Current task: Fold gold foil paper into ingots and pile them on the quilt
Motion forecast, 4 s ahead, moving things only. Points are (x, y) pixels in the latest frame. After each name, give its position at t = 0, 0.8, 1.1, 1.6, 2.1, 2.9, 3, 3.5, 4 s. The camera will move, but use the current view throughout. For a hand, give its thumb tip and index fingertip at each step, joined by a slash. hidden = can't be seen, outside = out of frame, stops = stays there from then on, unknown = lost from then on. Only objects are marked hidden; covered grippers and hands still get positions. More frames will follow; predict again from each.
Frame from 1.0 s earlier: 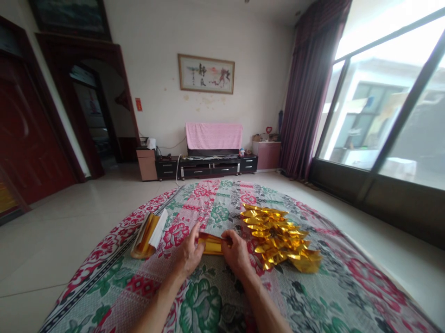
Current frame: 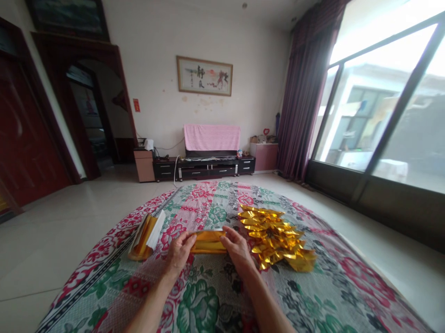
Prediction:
left hand: (196, 235)/(198, 236) (195, 235)/(197, 234) (195, 234)/(197, 236) (194, 234)/(197, 233) (195, 234)/(197, 235) (196, 235)/(199, 234) (196, 235)/(198, 234) (195, 240)/(197, 247) (197, 241)/(198, 244)
right hand: (221, 236)/(221, 227) (222, 235)/(221, 238) (222, 235)/(221, 238) (224, 234)/(222, 238) (226, 234)/(223, 238) (226, 233)/(223, 235) (226, 233)/(223, 235) (229, 239)/(225, 241) (228, 242)/(225, 245)

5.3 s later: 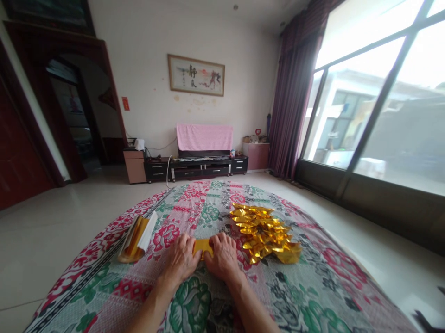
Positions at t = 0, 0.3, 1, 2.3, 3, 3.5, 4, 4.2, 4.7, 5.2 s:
left hand: (199, 248)/(197, 244) (200, 253)/(197, 243) (188, 257)/(195, 244) (191, 256)/(192, 248) (192, 254)/(193, 249) (192, 251)/(193, 248) (192, 252)/(192, 228) (191, 245)/(186, 224) (189, 235)/(188, 228) (189, 236)/(189, 228)
right hand: (208, 251)/(211, 245) (209, 255)/(211, 247) (214, 248)/(207, 245) (216, 255)/(210, 246) (216, 258)/(211, 253) (214, 250)/(211, 235) (217, 249)/(211, 229) (216, 245)/(212, 227) (212, 246)/(211, 229) (208, 242)/(205, 238)

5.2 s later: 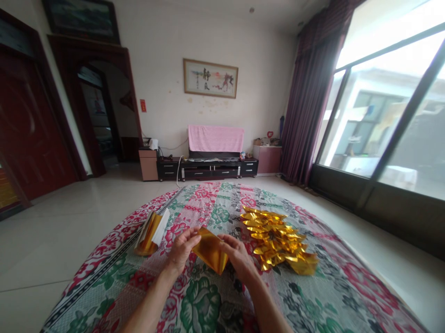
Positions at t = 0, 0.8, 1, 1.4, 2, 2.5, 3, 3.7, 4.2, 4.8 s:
gold foil paper sheet: (211, 250) (207, 254) (207, 258) (209, 258) (219, 242) (222, 249) (223, 250) (220, 242) (217, 240) (215, 239)
left hand: (200, 235)/(200, 228) (199, 235)/(199, 227) (203, 237)/(203, 227) (204, 236)/(204, 225) (208, 247)/(216, 235) (211, 254)/(220, 245) (212, 259)/(219, 250) (211, 242)/(214, 242) (210, 241)/(209, 238) (209, 240)/(207, 240)
right hand: (219, 243)/(216, 239) (216, 249)/(215, 251) (215, 248)/(212, 250) (215, 247)/(211, 250) (226, 237)/(224, 241) (228, 235)/(223, 233) (228, 236)/(225, 233) (225, 237)/(221, 235) (224, 238)/(220, 238) (222, 236)/(218, 234)

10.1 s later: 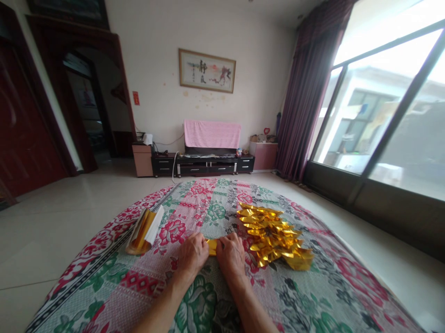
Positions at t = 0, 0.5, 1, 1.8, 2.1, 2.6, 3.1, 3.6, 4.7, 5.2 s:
left hand: (202, 240)/(203, 244) (202, 240)/(203, 244) (203, 240)/(203, 244) (203, 241)/(203, 233) (204, 240)/(204, 244) (206, 245)/(204, 244) (204, 245)/(204, 242) (202, 245)/(205, 242) (204, 251)/(201, 259) (203, 251)/(199, 262)
right hand: (222, 240)/(219, 246) (223, 241)/(222, 237) (223, 240)/(221, 244) (221, 241)/(220, 245) (220, 242)/(220, 245) (217, 246)/(220, 246) (222, 248)/(219, 246) (216, 249)/(219, 246) stops

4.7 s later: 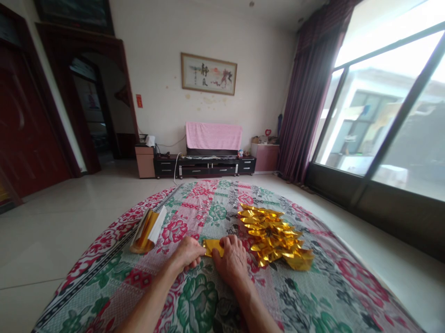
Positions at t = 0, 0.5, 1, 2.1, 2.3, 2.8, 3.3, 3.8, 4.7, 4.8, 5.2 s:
left hand: (206, 251)/(202, 259) (205, 251)/(200, 261) (202, 253)/(201, 257) (202, 253)/(207, 245) (202, 253)/(207, 245) (199, 251)/(206, 246) (209, 252)/(206, 244) (202, 254)/(207, 245) (210, 249)/(214, 242) stops
right hand: (218, 249)/(221, 246) (218, 249)/(221, 246) (218, 249)/(221, 246) (221, 248)/(220, 244) (224, 246)/(221, 244) (219, 249)/(221, 245) (219, 250)/(220, 245) (219, 249)/(220, 244) (220, 250)/(221, 244) (223, 249)/(220, 244) (231, 244)/(224, 237)

